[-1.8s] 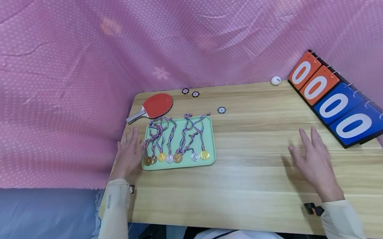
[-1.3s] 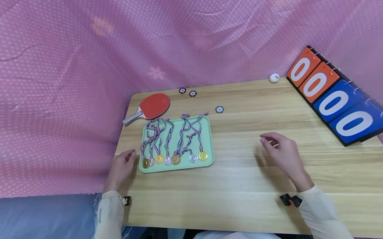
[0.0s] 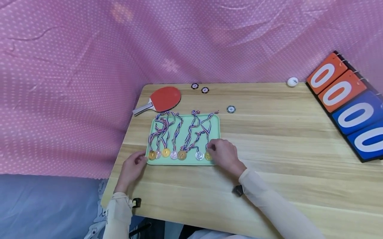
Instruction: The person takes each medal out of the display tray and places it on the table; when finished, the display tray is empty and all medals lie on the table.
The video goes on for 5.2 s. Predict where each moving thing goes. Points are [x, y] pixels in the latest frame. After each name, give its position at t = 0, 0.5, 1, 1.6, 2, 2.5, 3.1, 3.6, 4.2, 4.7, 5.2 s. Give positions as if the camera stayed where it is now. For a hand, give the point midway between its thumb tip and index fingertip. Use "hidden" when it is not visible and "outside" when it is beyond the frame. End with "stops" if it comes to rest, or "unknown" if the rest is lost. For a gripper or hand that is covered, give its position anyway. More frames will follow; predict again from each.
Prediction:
gold medal with striped ribbon: [208, 156] [222, 150] [283, 123] [311, 142] [321, 163] [323, 169] stops
silver medal with striped ribbon: [199, 156] [199, 156] [199, 156] [199, 156] [199, 156] [199, 156] [199, 156] [199, 156] [198, 155] [201, 158] [212, 148]
right hand: [205, 149] [219, 143] [281, 114] [310, 133] [317, 154] [318, 159] [320, 156] [230, 151] [194, 152] [197, 153] [208, 141]

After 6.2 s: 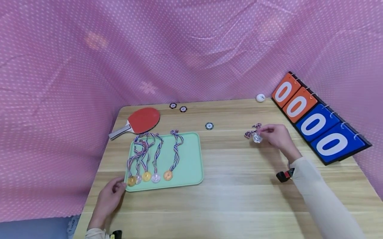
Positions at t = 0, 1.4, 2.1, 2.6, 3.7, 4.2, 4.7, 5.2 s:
silver medal with striped ribbon: [257, 138] [277, 169] stops
bronze medal with striped ribbon: [168, 175] [168, 175] [168, 175] [168, 175] [168, 175] [169, 175] [177, 172] [195, 155]
right hand: [255, 132] [271, 164] [270, 163] [226, 157] [166, 170] [168, 169] [176, 165] [193, 148]

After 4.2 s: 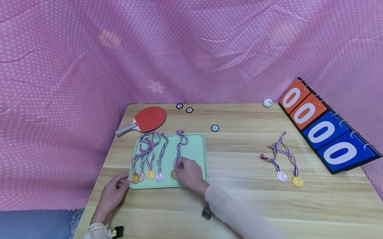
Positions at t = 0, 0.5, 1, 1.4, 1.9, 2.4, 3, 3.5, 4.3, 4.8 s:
bronze medal with striped ribbon: [175, 174] [183, 172] [203, 155] [226, 125] [243, 147] [252, 158] [256, 169] [259, 173] stops
right hand: [173, 169] [181, 165] [200, 148] [223, 119] [241, 140] [248, 152] [253, 162] [255, 166] stops

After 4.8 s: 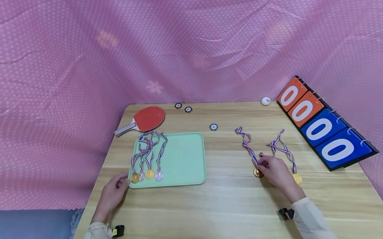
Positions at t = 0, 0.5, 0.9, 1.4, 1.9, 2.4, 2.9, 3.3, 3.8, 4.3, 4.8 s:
silver medal with striped ribbon: [159, 176] [159, 176] [159, 176] [159, 176] [157, 177] [159, 176] [176, 175] [192, 177] [224, 181] [237, 140] [236, 147]
right hand: [254, 165] [220, 162] [179, 169] [156, 171] [157, 170] [158, 169] [172, 168] [188, 170] [220, 171] [234, 132] [233, 140]

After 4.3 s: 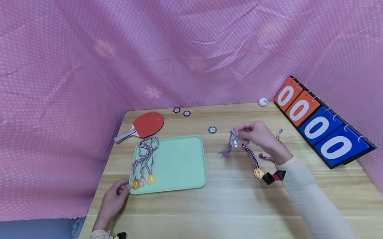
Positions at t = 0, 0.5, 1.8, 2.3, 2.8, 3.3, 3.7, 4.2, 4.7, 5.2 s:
silver medal with striped ribbon: [236, 141] [234, 148] [243, 167] [244, 169] [243, 169] [244, 167] stops
gold medal with striped ribbon: [151, 179] [151, 179] [151, 179] [151, 179] [151, 179] [151, 179] [151, 179] [151, 179] [153, 173] [166, 174]
right hand: [232, 133] [232, 141] [240, 160] [241, 162] [240, 162] [231, 152] [184, 157] [150, 168] [150, 166] [161, 164]

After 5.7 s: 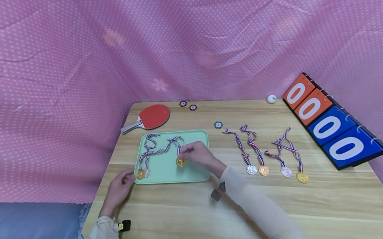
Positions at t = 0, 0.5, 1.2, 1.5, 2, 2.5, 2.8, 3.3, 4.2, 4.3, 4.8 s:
gold medal with striped ribbon: [181, 161] [188, 152] [218, 124] [225, 125] [233, 153] [235, 164] [234, 166] stops
right hand: [176, 155] [182, 145] [214, 118] [221, 119] [229, 145] [232, 156] [230, 159] [230, 161] [206, 153] [192, 156] [150, 172]

